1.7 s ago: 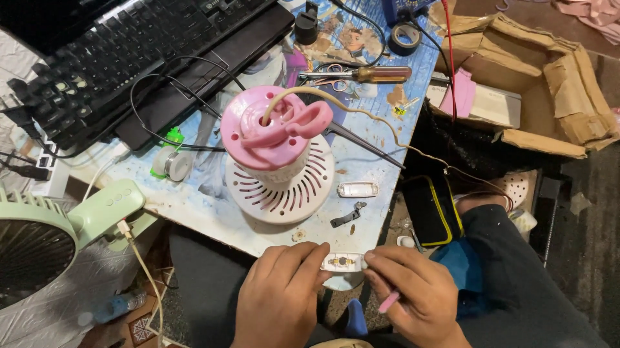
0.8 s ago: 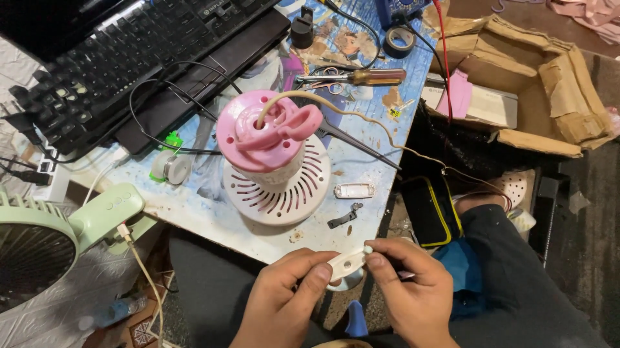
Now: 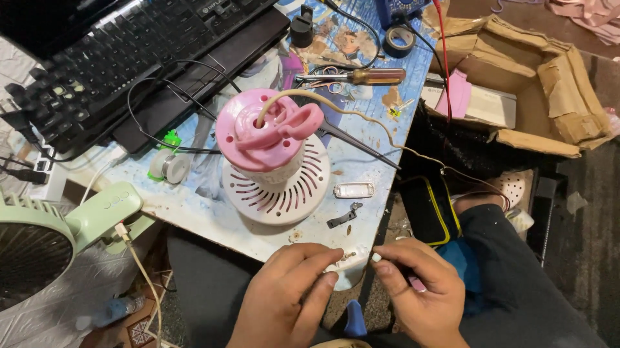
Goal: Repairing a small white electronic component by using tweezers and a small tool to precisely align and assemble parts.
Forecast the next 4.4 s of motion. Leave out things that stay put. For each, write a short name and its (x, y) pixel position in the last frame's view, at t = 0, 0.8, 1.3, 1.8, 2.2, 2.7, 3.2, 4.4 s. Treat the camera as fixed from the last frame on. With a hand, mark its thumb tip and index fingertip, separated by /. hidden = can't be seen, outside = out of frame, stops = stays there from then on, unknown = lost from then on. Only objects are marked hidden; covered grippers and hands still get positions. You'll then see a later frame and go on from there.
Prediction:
pink-handled metal tweezers: (416, 282) (407, 284) (398, 291) (383, 278) (379, 275) (460, 260) (419, 271) (398, 280)
tiny white switch button: (376, 257) (367, 265) (362, 265) (351, 260) (348, 256) hidden hidden hidden
right hand: (378, 263)/(378, 248) (370, 272)/(370, 256) (365, 272)/(366, 259) (358, 266)/(355, 255) (354, 267)/(351, 247) (464, 256)/(421, 239) (383, 268)/(393, 262) (367, 271)/(373, 267)

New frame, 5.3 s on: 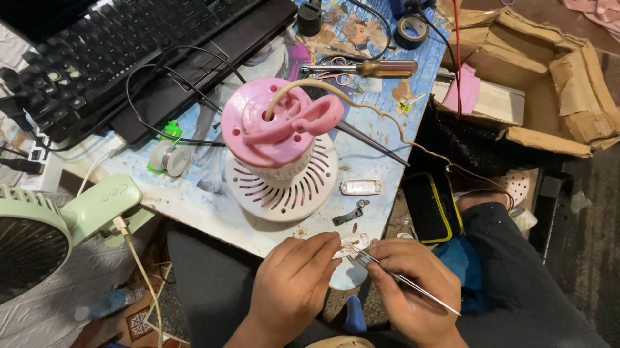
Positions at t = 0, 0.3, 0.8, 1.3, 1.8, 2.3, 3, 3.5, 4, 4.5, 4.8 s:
pink-handled metal tweezers: (404, 279) (407, 281) (401, 283) (405, 281) (406, 276) (402, 281) (402, 282) (401, 281) (394, 276) stops
right hand: (373, 263)/(377, 266) (375, 265)/(381, 266) (367, 266)/(373, 269) (368, 267)/(375, 266) (373, 263)/(376, 264) (368, 267)/(372, 268) (368, 265)/(376, 267) (367, 264)/(372, 268) (361, 261)/(366, 265) stops

